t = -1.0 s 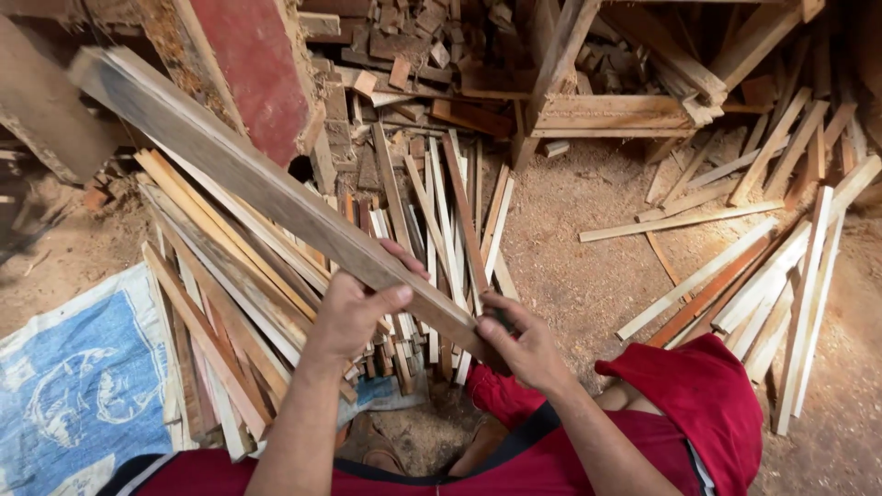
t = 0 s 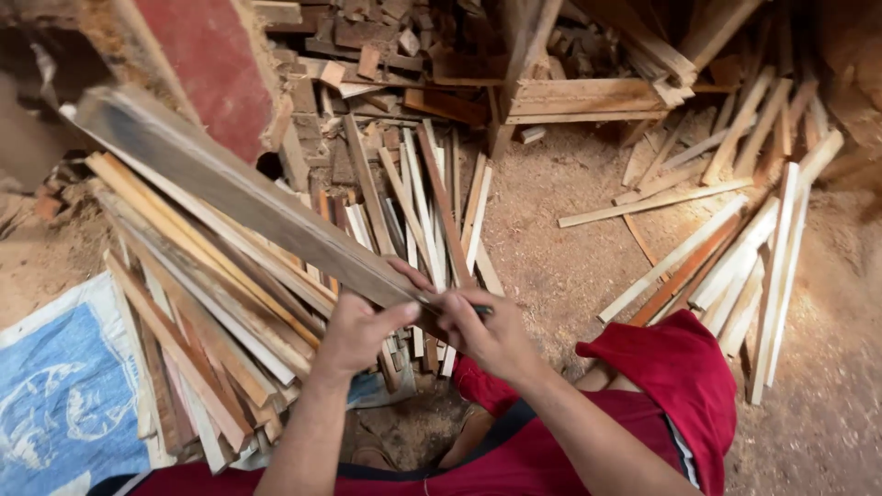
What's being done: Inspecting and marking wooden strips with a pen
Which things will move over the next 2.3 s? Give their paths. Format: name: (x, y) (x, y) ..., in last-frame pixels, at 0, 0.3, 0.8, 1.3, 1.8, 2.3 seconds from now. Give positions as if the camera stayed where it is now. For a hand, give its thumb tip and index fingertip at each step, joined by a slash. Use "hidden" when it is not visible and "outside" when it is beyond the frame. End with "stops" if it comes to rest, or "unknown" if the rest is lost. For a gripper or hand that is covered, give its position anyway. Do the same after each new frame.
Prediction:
long gray-brown wooden strip: (276, 218) (287, 224) (422, 282) (403, 272) (386, 263) (328, 237)
green pen: (466, 306) (502, 294) (451, 208) (437, 220) (448, 259) (447, 292)
left hand: (426, 317)/(417, 282) (428, 314)/(420, 283) (473, 366)/(473, 348) (467, 359)/(461, 339) (469, 353)/(456, 335) (440, 335)/(437, 317)
right hand: (448, 296)/(433, 313) (491, 283)/(470, 280) (449, 207)/(418, 187) (421, 210)/(390, 212) (430, 251)/(403, 253) (433, 283)/(411, 288)

